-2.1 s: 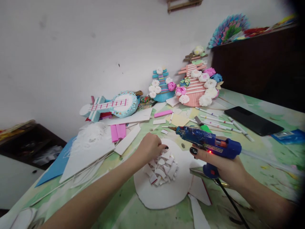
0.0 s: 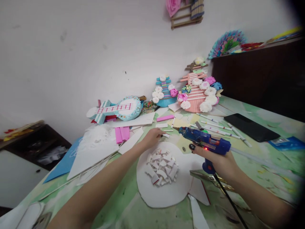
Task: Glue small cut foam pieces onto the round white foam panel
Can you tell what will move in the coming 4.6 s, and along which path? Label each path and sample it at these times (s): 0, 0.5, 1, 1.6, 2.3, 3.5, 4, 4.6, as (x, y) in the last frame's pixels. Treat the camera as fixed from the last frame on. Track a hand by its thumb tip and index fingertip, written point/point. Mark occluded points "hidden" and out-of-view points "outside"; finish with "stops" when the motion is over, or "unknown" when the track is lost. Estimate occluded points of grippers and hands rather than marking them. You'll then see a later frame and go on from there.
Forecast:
blue hot glue gun: (205, 141) (200, 142) (199, 145) (183, 166) (180, 168) (184, 160) stops
small white foam rectangle: (166, 135) (165, 136) (159, 124) (153, 159) (151, 156) (155, 166) stops
left hand: (159, 136)/(167, 134) (163, 137)/(166, 136) (159, 126)/(159, 128) (149, 157)/(152, 159) (148, 154)/(150, 157) (154, 165)/(154, 167) (152, 165)/(156, 163) (152, 167)/(157, 168)
right hand: (191, 145)/(192, 143) (189, 149)/(190, 144) (188, 150)/(189, 145) (176, 172)/(178, 173) (173, 175)/(177, 176) (175, 169)/(179, 166) stops

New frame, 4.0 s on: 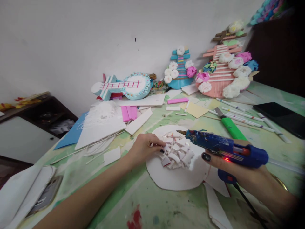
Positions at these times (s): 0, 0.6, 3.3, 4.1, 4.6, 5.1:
gold-handled scissors: (279, 183) (279, 183) (279, 183) (247, 193) (239, 189) hidden
long white foam offcut: (216, 207) (216, 207) outside (207, 228) (172, 154) (164, 156)
left hand: (164, 148)/(168, 146) (163, 149)/(169, 151) outside (200, 228)/(214, 225) (168, 159)/(169, 154) (168, 161)/(166, 158)
right hand: (203, 158)/(203, 154) (202, 158)/(203, 153) outside (272, 188)/(264, 183) (257, 183)/(263, 184) (263, 208)/(255, 189)

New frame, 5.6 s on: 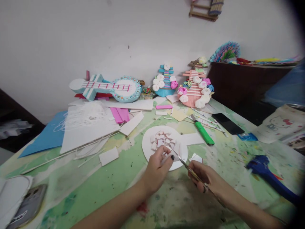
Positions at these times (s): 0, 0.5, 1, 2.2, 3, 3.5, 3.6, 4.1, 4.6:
gold-handled scissors: (192, 172) (188, 171) (189, 170) (189, 170) (188, 170) (186, 171) (187, 171) (189, 168) (190, 165)
left hand: (172, 156)/(171, 157) (175, 156)/(172, 166) (177, 158)/(175, 167) (176, 157)/(171, 163) (176, 156)/(175, 164) (176, 156)/(174, 164) (177, 157)/(174, 164) (176, 157)/(175, 166) (172, 153)/(173, 157)
right hand: (192, 185)/(194, 179) (183, 173)/(190, 178) (183, 175)/(189, 179) (180, 171)/(190, 177) (179, 174)/(188, 176) (177, 173)/(188, 177) (177, 174)/(188, 177) (183, 170)/(189, 178) (187, 168)/(192, 178)

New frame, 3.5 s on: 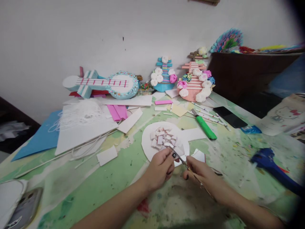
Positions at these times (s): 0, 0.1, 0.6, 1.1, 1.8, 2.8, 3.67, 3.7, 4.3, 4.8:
gold-handled scissors: (190, 169) (190, 170) (192, 167) (193, 164) (186, 165) (205, 153) (212, 152) (212, 152) (189, 154) (183, 162)
long white foam offcut: (175, 151) (176, 151) (171, 147) (172, 146) (172, 148) (171, 151) hidden hidden hidden hidden
red-edged white foam wedge: (199, 156) (199, 156) (199, 156) (199, 156) (199, 156) (199, 156) (202, 158) (202, 157) (168, 143) (169, 147)
left hand: (178, 153)/(176, 161) (178, 154)/(176, 162) (177, 155)/(177, 164) (173, 150)/(175, 154) (175, 153)/(175, 162) (174, 153)/(174, 163) (179, 163)/(174, 165) (180, 162)/(175, 163) (167, 143)/(168, 148) (171, 148)/(170, 150)
right hand: (179, 171)/(190, 174) (179, 172)/(190, 175) (186, 168)/(192, 175) (190, 166)/(195, 176) (175, 167)/(186, 179) (191, 151)/(208, 164) (202, 153)/(210, 160) (202, 153)/(208, 159) (184, 159)/(187, 165) (177, 162)/(180, 174)

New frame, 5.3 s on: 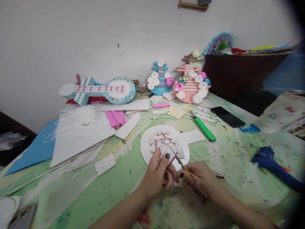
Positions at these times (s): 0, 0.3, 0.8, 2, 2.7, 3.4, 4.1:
gold-handled scissors: (184, 168) (187, 168) (187, 170) (187, 168) (180, 169) (191, 169) (187, 168)
left hand: (170, 154)/(170, 159) (168, 150)/(167, 155) (171, 153)/(170, 160) (167, 150)/(165, 153) (169, 154)/(169, 159) (173, 153)/(172, 158) (173, 155)/(171, 163)
right hand: (174, 171)/(187, 185) (179, 169)/(192, 186) (176, 173)/(187, 180) (178, 171)/(185, 181) (171, 171)/(186, 184) (183, 173)/(194, 181) (177, 172)/(194, 182)

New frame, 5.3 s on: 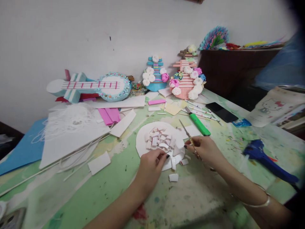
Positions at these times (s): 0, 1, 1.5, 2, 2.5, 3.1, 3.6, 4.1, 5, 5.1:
blue hot glue gun: (262, 156) hidden hidden (233, 127) (181, 131) (176, 134) (177, 134) (195, 116) (214, 109) (216, 108)
gold-handled scissors: (193, 146) (215, 152) stops
small white foam chip: (169, 153) (165, 152) (166, 155) (158, 147) (150, 139) (150, 141) (151, 141) (147, 133) (154, 133) (154, 132)
left hand: (167, 156)/(169, 158) (166, 153)/(166, 153) (170, 155)/(164, 154) (162, 149)/(152, 147) (154, 143)/(144, 136) (153, 144)/(140, 135) (154, 143)/(141, 137) (148, 136)/(144, 133) (153, 134)/(154, 133) (153, 134)/(153, 133)

